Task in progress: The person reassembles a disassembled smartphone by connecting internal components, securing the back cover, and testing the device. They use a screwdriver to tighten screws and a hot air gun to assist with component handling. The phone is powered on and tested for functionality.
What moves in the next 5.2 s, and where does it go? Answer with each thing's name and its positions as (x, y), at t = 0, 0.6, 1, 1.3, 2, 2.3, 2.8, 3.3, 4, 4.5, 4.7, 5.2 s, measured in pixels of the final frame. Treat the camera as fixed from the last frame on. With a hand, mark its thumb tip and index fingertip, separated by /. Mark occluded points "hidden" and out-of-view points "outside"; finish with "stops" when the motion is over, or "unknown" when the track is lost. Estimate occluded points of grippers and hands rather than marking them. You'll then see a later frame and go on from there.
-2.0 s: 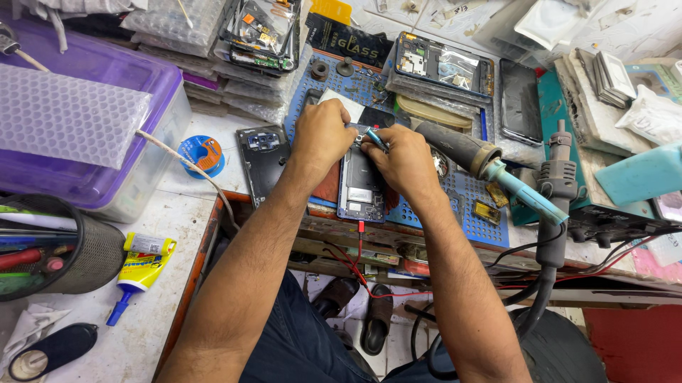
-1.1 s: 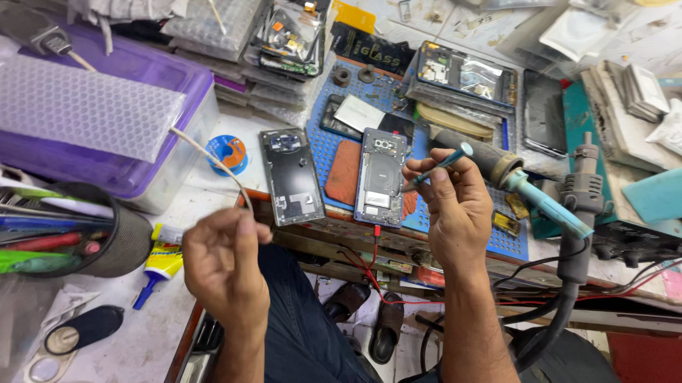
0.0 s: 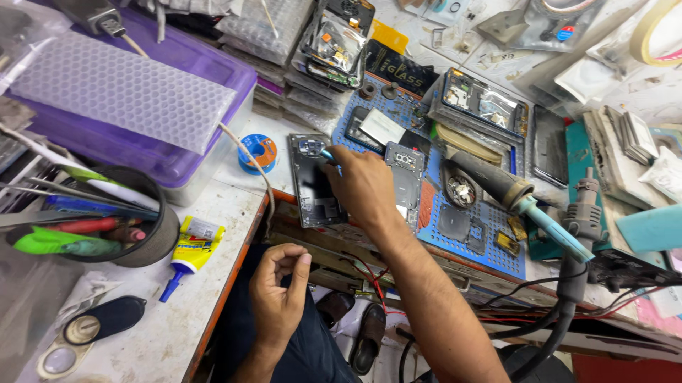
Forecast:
light blue precision screwdriver: (327, 155) (328, 236) (345, 250) (397, 229) (407, 244) (422, 222) (363, 134) (436, 46) outside outside outside (465, 245)
left hand: (307, 258)/(302, 251) (311, 268)/(299, 252) (316, 270)/(309, 261) (340, 264)/(328, 250) (359, 256)/(362, 244) (359, 253)/(352, 245) (336, 244)/(331, 245) (352, 253)/(340, 246) (354, 250)/(347, 247) (359, 253)/(350, 250) (355, 255)/(344, 250) (393, 262)/(376, 253)
right hand: (325, 166)/(330, 154) (310, 244)/(310, 225) (322, 261)/(325, 243) (362, 233)/(364, 227) (373, 242)/(381, 239) (381, 219)/(389, 218) (346, 158)/(353, 143) (394, 54)/(404, 46) outside (365, 11)/(367, 12) outside (464, 253)/(519, 226)

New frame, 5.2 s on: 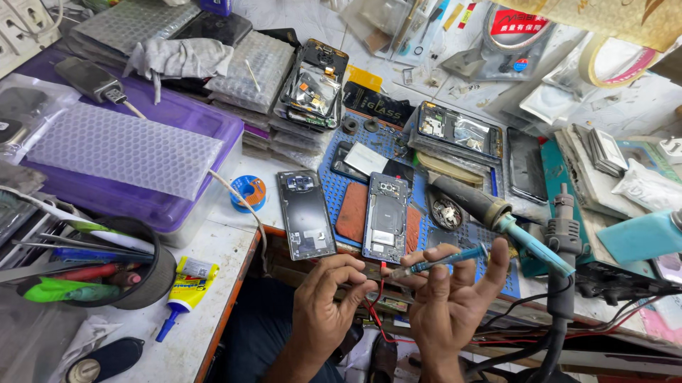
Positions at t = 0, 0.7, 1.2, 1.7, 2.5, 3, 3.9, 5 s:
light blue precision screwdriver: (439, 262) (423, 283) (422, 168) (407, 154) (404, 159) (405, 157) (404, 161) (214, 226)
left hand: (376, 284)/(358, 277) (372, 287)/(361, 279) (392, 291)/(373, 255) (399, 292)/(373, 249) (396, 291)/(372, 250) (395, 291)/(374, 251) (394, 292)/(374, 252) (351, 327)/(337, 312)
right hand: (439, 269)/(487, 239) (412, 291)/(459, 281) (422, 174)/(450, 153) (406, 157)/(425, 136) (399, 158)/(417, 137) (399, 161)/(421, 140) (402, 164)/(423, 141) (228, 260)/(201, 253)

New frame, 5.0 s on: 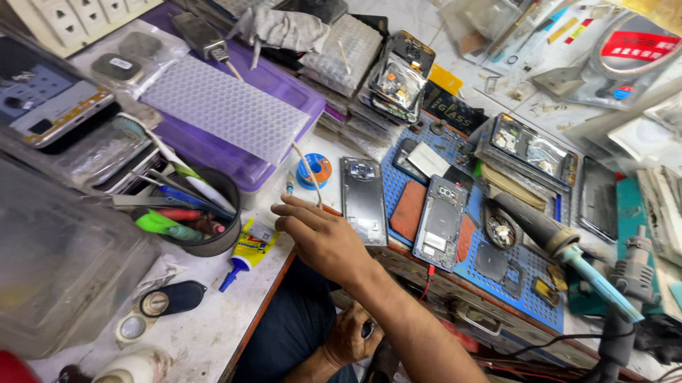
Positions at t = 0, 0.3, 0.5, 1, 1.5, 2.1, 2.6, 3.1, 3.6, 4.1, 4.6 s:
blue smartphone body: (440, 222) (440, 222) (440, 222) (440, 222) (440, 222) (440, 222) (445, 225) (438, 234) (418, 341) stops
dark glass phone back cover: (362, 200) (362, 200) (362, 200) (362, 200) (371, 228) (471, 342) (481, 375) (496, 374) (495, 346) (456, 337) (434, 341)
left hand: (386, 328)/(377, 309) (369, 306)/(366, 293) (349, 297)/(352, 288) (350, 288)/(354, 270) (376, 296)/(373, 281) (469, 232)/(436, 184) (468, 235)/(428, 192) (468, 239)/(457, 213) (421, 310)/(448, 306) (387, 289)/(442, 311) (392, 294)/(447, 315)
right hand: (298, 236)/(278, 225) (329, 270)/(327, 258) (359, 283)/(358, 275) (368, 272)/(355, 261) (370, 278)/(376, 262) outside/(475, 350) outside/(483, 378) outside/(498, 380) outside/(500, 353) (471, 382)/(466, 350) outside/(453, 351)

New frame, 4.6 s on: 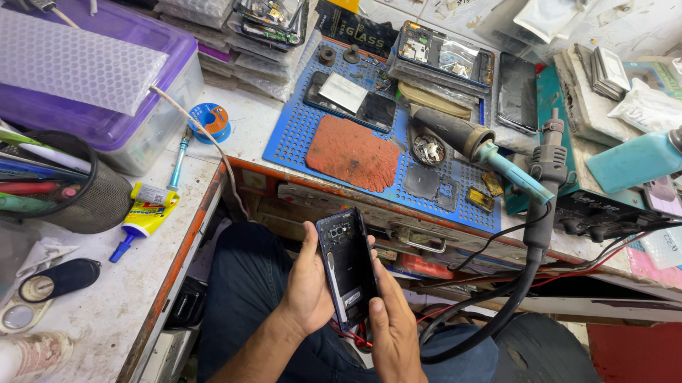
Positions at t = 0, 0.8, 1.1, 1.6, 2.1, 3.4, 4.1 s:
blue smartphone body: (344, 266) (349, 252) (352, 256) (356, 269) (356, 275) (360, 288) (362, 298)
dark glass phone back cover: (365, 261) (352, 253) (352, 259) (357, 273) (359, 279) (364, 294) (365, 302)
left hand: (305, 223)/(363, 230) (305, 218)/(369, 225) (304, 218)/(366, 222) (308, 228)/(380, 239) (307, 233)/(379, 241) (368, 296)/(392, 265) (372, 306)/(387, 273)
right hand: (375, 300)/(379, 263) (339, 302)/(348, 268) (336, 308)/(344, 275) (336, 322)/(345, 287) (339, 327)/(354, 295) (383, 316)/(405, 292) (387, 275)/(393, 254)

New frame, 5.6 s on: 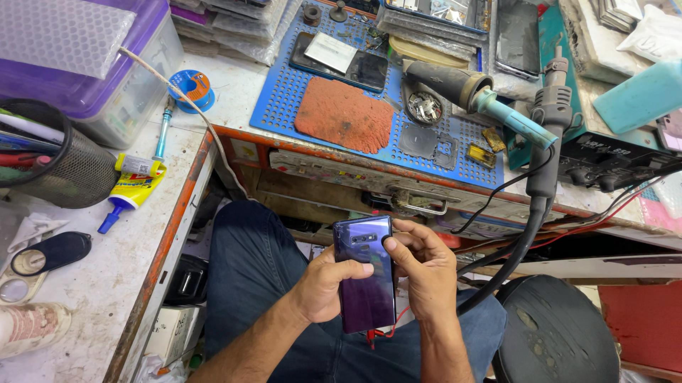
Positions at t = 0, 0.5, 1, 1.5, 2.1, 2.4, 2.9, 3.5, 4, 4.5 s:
blue smartphone body: (364, 274) (358, 272) (346, 242) (353, 237) (356, 235) (361, 232) (377, 232) (373, 247) (371, 252) (368, 252)
dark glass phone back cover: (364, 274) (358, 272) (346, 242) (353, 237) (356, 235) (361, 232) (377, 232) (373, 247) (371, 252) (368, 252)
left hand: (365, 269)/(381, 246) (359, 265)/(379, 239) (342, 231)/(373, 207) (351, 223)/(386, 205) (360, 219)/(376, 201) (365, 217)/(381, 197) (378, 225)/(380, 198) (361, 235)/(367, 212) (360, 242)/(365, 217) (363, 259)/(367, 227)
right hand: (390, 244)/(396, 222) (397, 255)/(400, 230) (398, 276)/(377, 268) (391, 272)/(381, 262) (383, 271)/(375, 256) (371, 282)/(373, 251) (363, 281)/(372, 254) (389, 256)/(414, 223) (396, 230)/(407, 214) (396, 229)/(402, 216)

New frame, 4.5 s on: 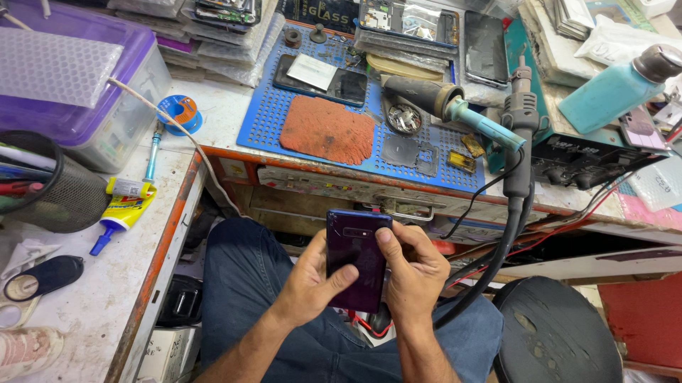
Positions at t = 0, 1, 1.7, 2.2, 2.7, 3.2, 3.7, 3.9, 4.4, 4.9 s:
blue smartphone body: (357, 261) (326, 262) (333, 298) (329, 294) (327, 308) (263, 230) (274, 242) (270, 239) (293, 197) (298, 160)
dark glass phone back cover: (357, 261) (326, 262) (333, 298) (329, 294) (327, 308) (263, 230) (274, 242) (270, 239) (293, 197) (298, 160)
black tape dispenser: (182, 301) (182, 301) (182, 301) (191, 295) (200, 318) (335, 378) (336, 115) (318, 113) stops
left hand: (352, 267)/(354, 237) (329, 287)/(330, 260) (338, 320)/(343, 285) (337, 318)/(340, 285) (335, 328)/(340, 290) (272, 244)/(275, 220) (279, 257)/(283, 233) (276, 252)/(279, 228) (291, 212)/(306, 182) (296, 172)/(311, 150)
right hand: (382, 236)/(387, 224) (183, 341)/(180, 294) (185, 305)/(196, 263) (178, 316)/(196, 275) (199, 339)/(215, 294) (403, 350)/(436, 326) (337, 142)/(373, 129) (313, 141)/(349, 130) (360, 112)/(375, 107) (343, 112)/(370, 99)

